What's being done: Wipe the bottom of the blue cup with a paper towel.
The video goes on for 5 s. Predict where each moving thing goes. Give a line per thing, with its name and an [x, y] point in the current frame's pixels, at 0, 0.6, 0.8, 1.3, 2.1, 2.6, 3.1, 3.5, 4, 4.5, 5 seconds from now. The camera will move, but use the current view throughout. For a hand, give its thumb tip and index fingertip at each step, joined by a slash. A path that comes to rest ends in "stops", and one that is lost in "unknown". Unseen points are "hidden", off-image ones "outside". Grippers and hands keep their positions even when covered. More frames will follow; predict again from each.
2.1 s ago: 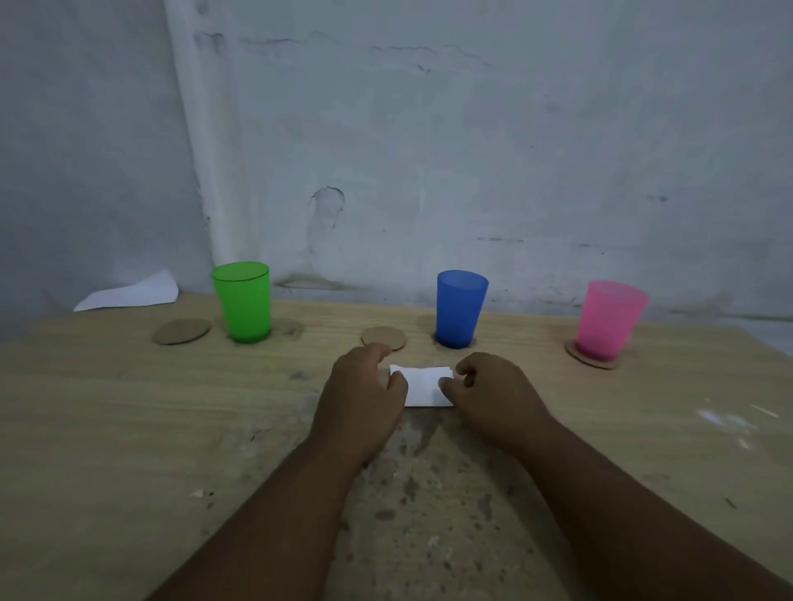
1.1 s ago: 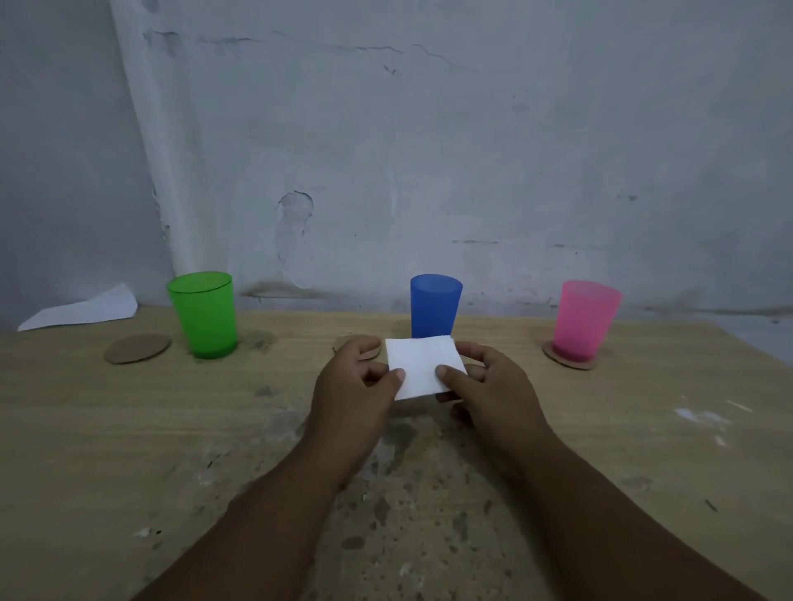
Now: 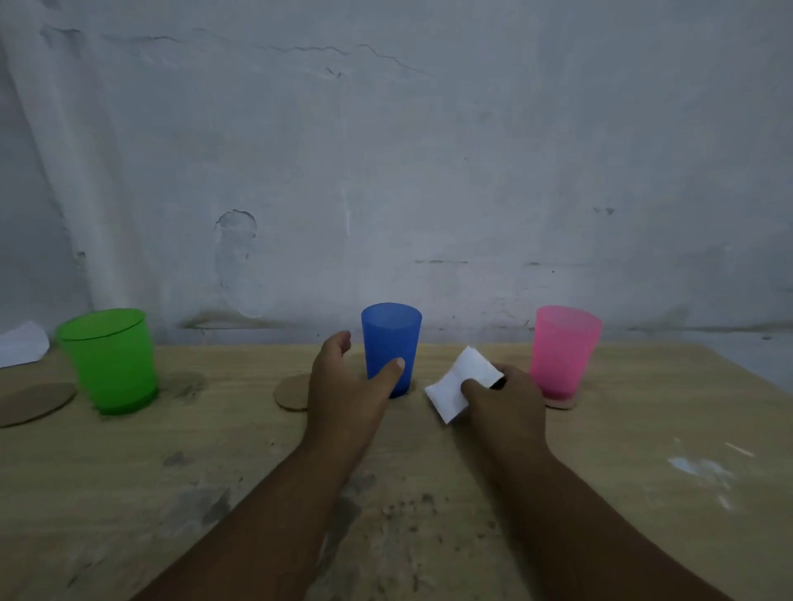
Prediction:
white paper towel: [461, 382] [463, 376] [468, 374] [423, 389] [410, 391] [420, 390] [438, 392] [426, 408] [428, 402] [440, 385] [410, 397]
blue plastic cup: [390, 347] [392, 346] [380, 334] [382, 353] [368, 344] [372, 345] [402, 349] [402, 345] [392, 345] [383, 342] [370, 340]
left hand: [400, 356]/[347, 326] [412, 359]/[381, 328] [403, 347]/[366, 315] [405, 375]/[368, 329] [392, 363]/[350, 331] [397, 365]/[350, 334] [423, 378]/[386, 332] [420, 376]/[387, 329] [410, 374]/[378, 328] [406, 370]/[368, 325] [394, 361]/[353, 326]
right hand: [471, 384]/[473, 368] [482, 356]/[467, 369] [490, 356]/[474, 368] [422, 365]/[406, 370] [420, 380]/[403, 384] [437, 375]/[421, 383] [440, 369]/[412, 360] [437, 374]/[405, 359] [437, 386]/[408, 375] [459, 372]/[446, 362] [416, 373]/[400, 386]

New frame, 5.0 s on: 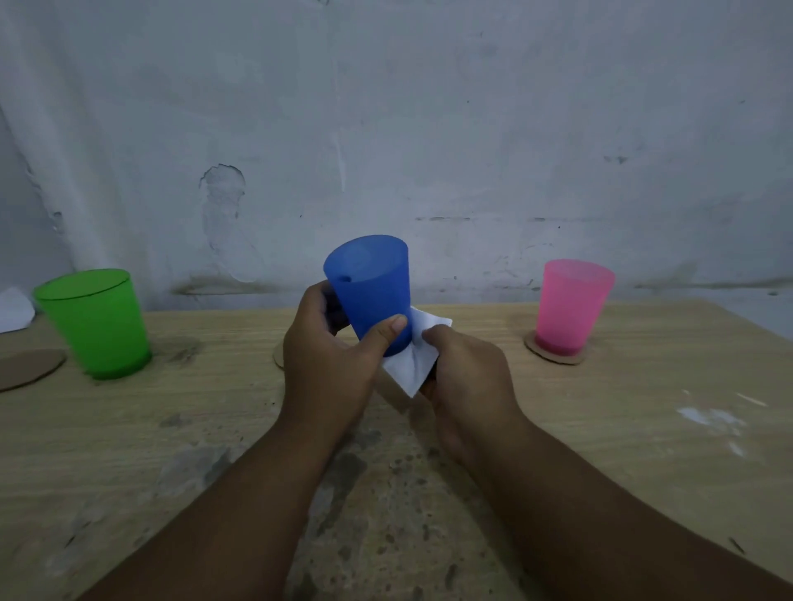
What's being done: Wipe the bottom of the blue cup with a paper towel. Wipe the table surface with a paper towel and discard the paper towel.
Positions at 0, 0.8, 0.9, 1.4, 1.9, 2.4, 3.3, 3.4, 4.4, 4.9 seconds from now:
white paper towel: [415, 352] [442, 351] [447, 352] [438, 369] [431, 374] [439, 365] [402, 355] [407, 354] [425, 310] [405, 319]
blue plastic cup: [372, 294] [394, 301] [401, 301] [405, 298] [410, 294] [360, 296] [251, 353] stops
left hand: [397, 316]/[353, 281] [416, 322]/[379, 284] [423, 326]/[386, 284] [421, 323]/[393, 278] [428, 319]/[396, 276] [382, 318]/[344, 276] [275, 369]/[229, 326] [275, 369]/[226, 327] [363, 360]/[360, 332] [353, 354]/[346, 326]
right hand: [420, 328]/[405, 340] [446, 327]/[420, 322] [451, 328]/[417, 317] [433, 333]/[400, 328] [420, 340]/[378, 337] [439, 346]/[408, 345] [427, 331]/[407, 341] [433, 335]/[412, 339] [444, 302]/[420, 288] [411, 318]/[400, 318]

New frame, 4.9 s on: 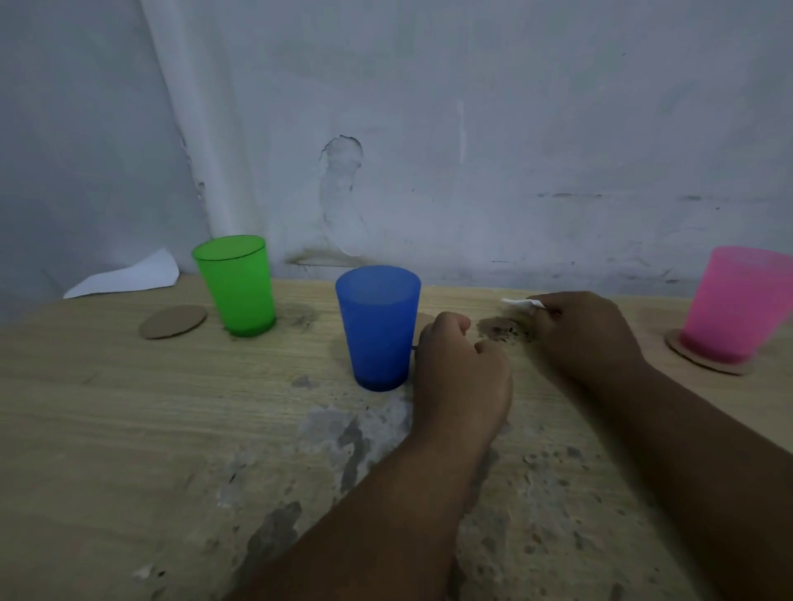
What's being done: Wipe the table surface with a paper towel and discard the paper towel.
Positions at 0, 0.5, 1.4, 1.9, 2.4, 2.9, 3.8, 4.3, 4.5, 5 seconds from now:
white paper towel: [524, 304] [490, 318] [562, 272] [479, 310] [524, 308] [509, 321] [524, 303] [513, 310] [505, 318] [480, 323]
right hand: [533, 303]/[517, 302] [506, 321]/[478, 318] [594, 251]/[580, 286] [485, 318]/[468, 325] [543, 300]/[513, 309] [514, 328]/[513, 329] [538, 295]/[535, 306] [525, 309]/[509, 303] [528, 318]/[512, 324] [502, 332]/[485, 337]

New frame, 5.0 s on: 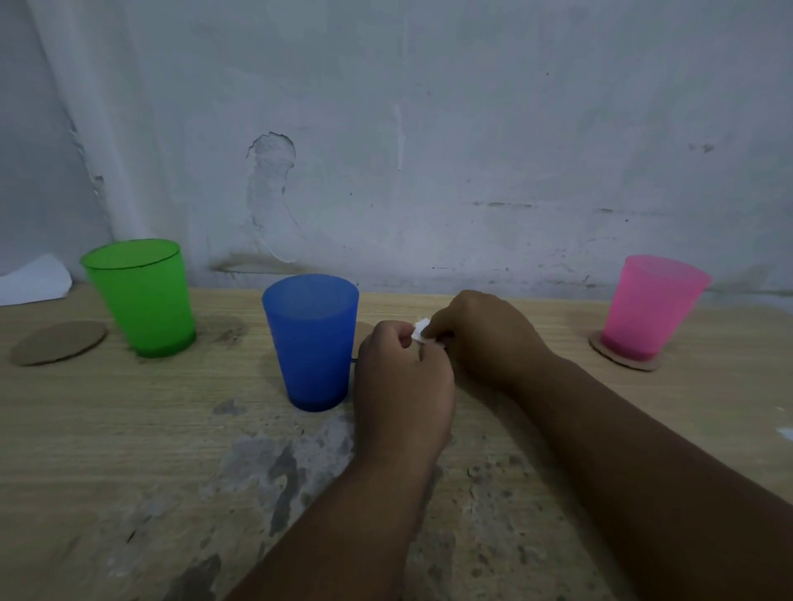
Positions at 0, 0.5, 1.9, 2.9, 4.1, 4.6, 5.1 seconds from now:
white paper towel: [421, 331] [421, 325] [448, 324] [427, 337] [438, 346] [463, 318] [425, 327]
left hand: [422, 339]/[415, 314] [419, 338]/[411, 313] [403, 331]/[408, 311] stops
right hand: [444, 340]/[427, 345] [447, 344]/[433, 353] [460, 323]/[446, 320] [451, 365]/[430, 372] [439, 363]/[435, 359] [480, 323]/[473, 327] [449, 330]/[429, 330]

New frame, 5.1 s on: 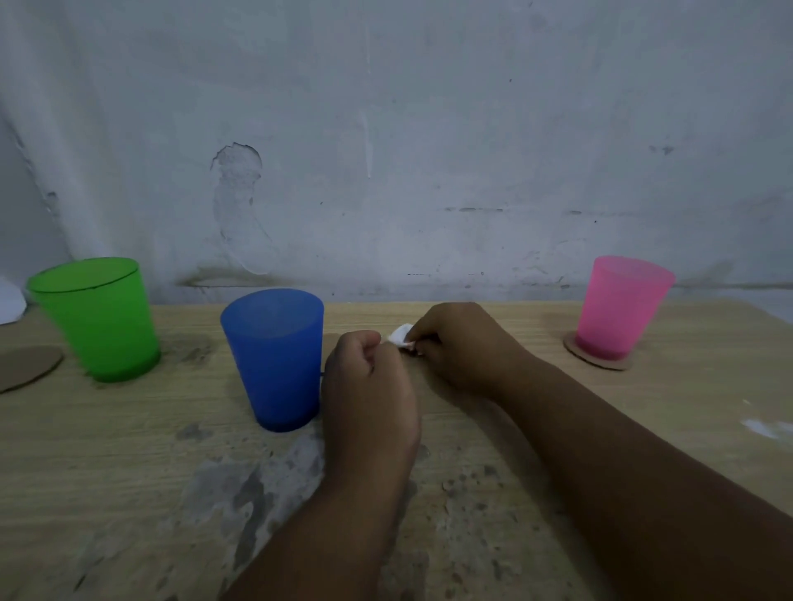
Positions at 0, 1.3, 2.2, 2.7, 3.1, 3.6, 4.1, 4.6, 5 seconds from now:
white paper towel: [400, 336] [413, 351] [415, 334] [435, 342] [413, 361] [466, 330] [441, 320] [413, 345] [406, 343]
right hand: [424, 338]/[405, 339] [429, 351]/[425, 361] [431, 337]/[419, 338] [451, 338]/[433, 338] [432, 371]/[411, 367] [471, 331]/[470, 340] [455, 326]/[441, 321] [430, 335]/[421, 345] [416, 348]/[408, 350]

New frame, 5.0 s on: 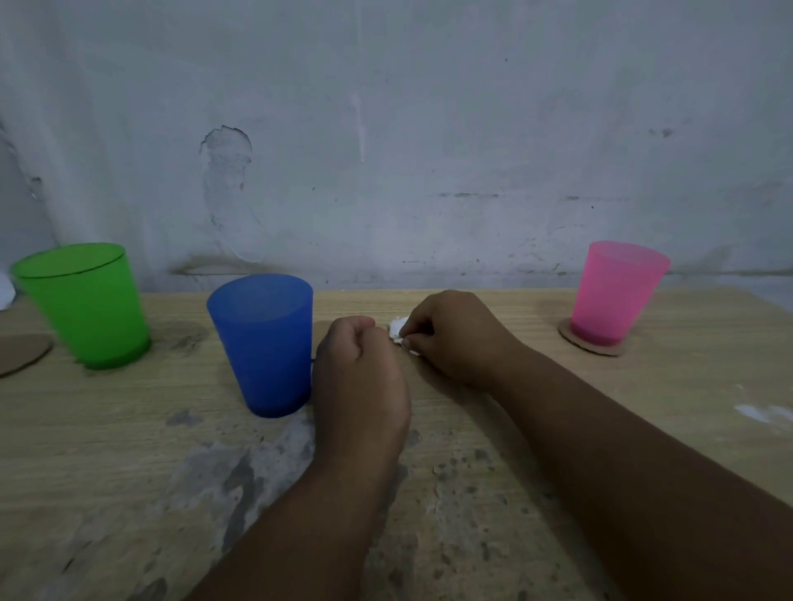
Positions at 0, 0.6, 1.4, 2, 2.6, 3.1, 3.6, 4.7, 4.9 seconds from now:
white paper towel: [399, 330] [429, 315] [418, 314] [463, 319] [430, 334] [386, 329] [412, 319] [392, 344] [413, 340]
right hand: [408, 334]/[401, 337] [438, 309]/[432, 319] [438, 320]/[439, 330] [477, 316]/[467, 321] [452, 343]/[451, 356] [402, 352]/[396, 366] [429, 319]/[414, 318] [404, 353]/[384, 350] [432, 346]/[420, 353]

